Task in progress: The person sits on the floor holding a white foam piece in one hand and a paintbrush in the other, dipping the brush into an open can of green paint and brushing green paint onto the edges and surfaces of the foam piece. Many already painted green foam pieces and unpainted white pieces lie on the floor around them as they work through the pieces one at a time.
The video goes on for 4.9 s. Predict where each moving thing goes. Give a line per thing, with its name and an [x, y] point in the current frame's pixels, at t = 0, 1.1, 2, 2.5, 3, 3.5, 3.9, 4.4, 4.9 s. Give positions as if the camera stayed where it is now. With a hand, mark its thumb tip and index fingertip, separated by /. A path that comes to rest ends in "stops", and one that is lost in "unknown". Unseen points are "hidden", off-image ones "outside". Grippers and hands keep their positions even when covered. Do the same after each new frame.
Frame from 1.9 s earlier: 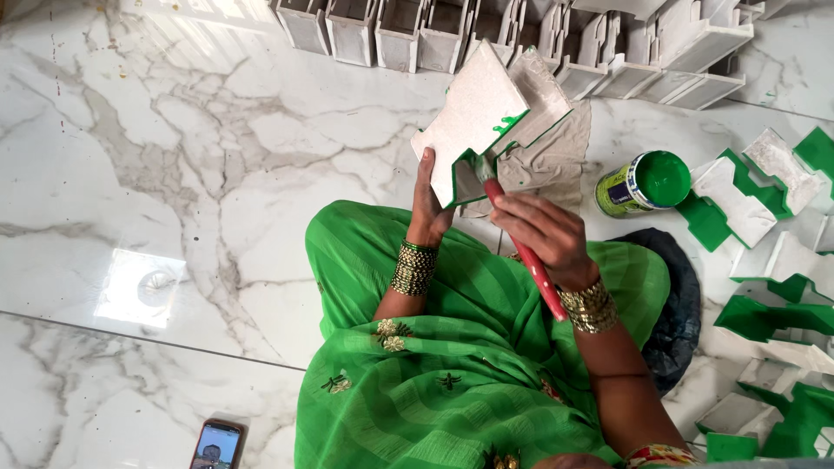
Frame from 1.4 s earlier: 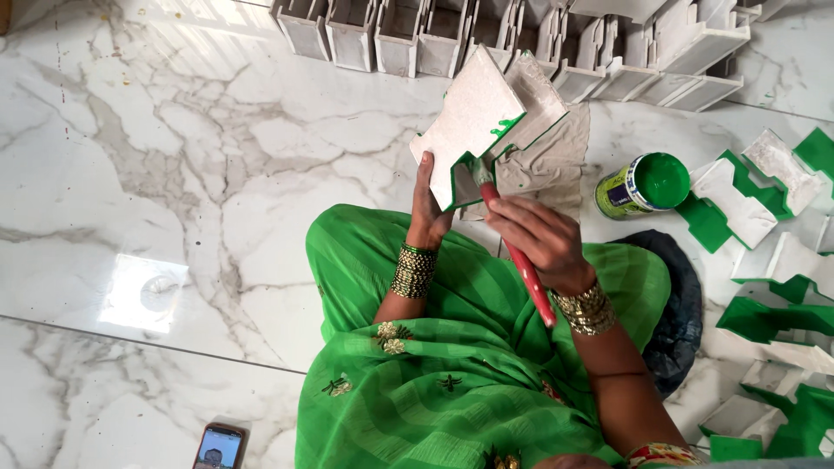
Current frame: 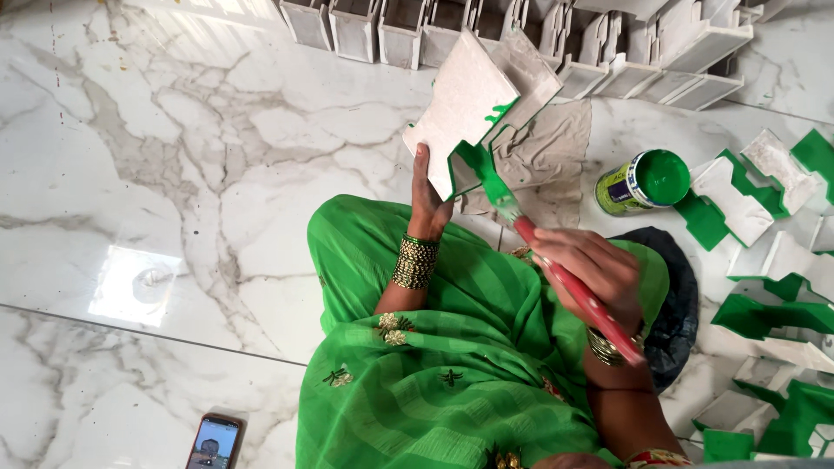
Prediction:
white and green U-shaped foam piece: [477, 113] [461, 118] [447, 126] [445, 135] [419, 133] [421, 139] stops
red-handled paintbrush: [550, 263] [550, 240] [520, 258] [498, 242] [588, 322] [505, 273] [475, 250] [478, 266] [482, 277]
left hand: [419, 147]/[438, 132] [404, 154]/[438, 134] [395, 158]/[448, 138] [394, 161]/[439, 146] [378, 160]/[437, 126] [396, 156]/[444, 130] [412, 161]/[441, 151] [409, 159]/[441, 148] [404, 161]/[438, 148]
right hand: [540, 254]/[541, 244] [517, 227]/[534, 215] [493, 243]/[500, 234] [468, 221]/[473, 209] [548, 299]/[568, 296] [489, 259]/[483, 256] [461, 256]/[460, 248] [464, 269]/[462, 265] [472, 279]/[466, 275]

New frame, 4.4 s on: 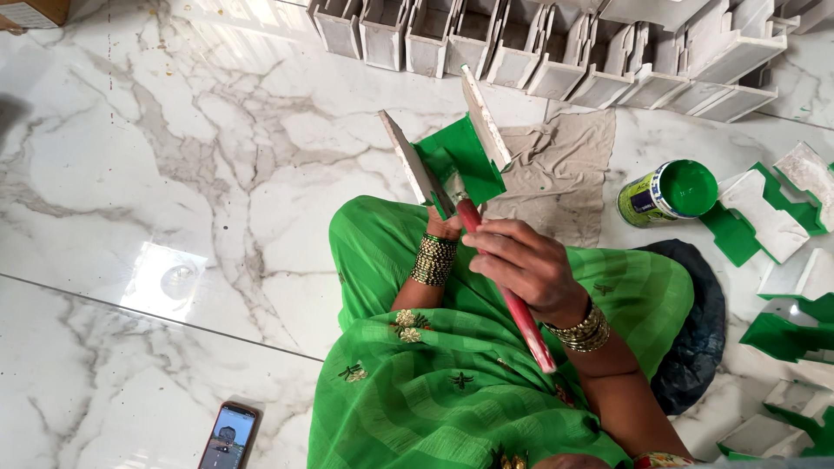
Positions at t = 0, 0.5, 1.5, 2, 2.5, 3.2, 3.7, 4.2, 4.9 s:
white and green U-shaped foam piece: [447, 149] [442, 145] [446, 151] [455, 161] [445, 152] [451, 155] [446, 154] [441, 154] [420, 164]
red-handled paintbrush: [495, 262] [498, 273] [528, 306] [492, 280] [533, 278] [516, 272] [553, 318] [534, 327] [537, 272]
left hand: [430, 161]/[463, 151] [426, 163]/[459, 152] [440, 162]/[462, 156] [449, 163]/[482, 144] [443, 155]/[463, 139] [447, 162]/[470, 148] [468, 172]/[478, 151] [464, 170]/[484, 138] [434, 158]/[466, 126]
right hand: [481, 264]/[479, 260] [489, 274]/[483, 269] [522, 319]/[517, 311] [478, 279]/[477, 271] [522, 271]/[517, 278] [505, 262]/[499, 269] [532, 310]/[535, 319] [517, 340]/[521, 332] [510, 265]/[528, 276]

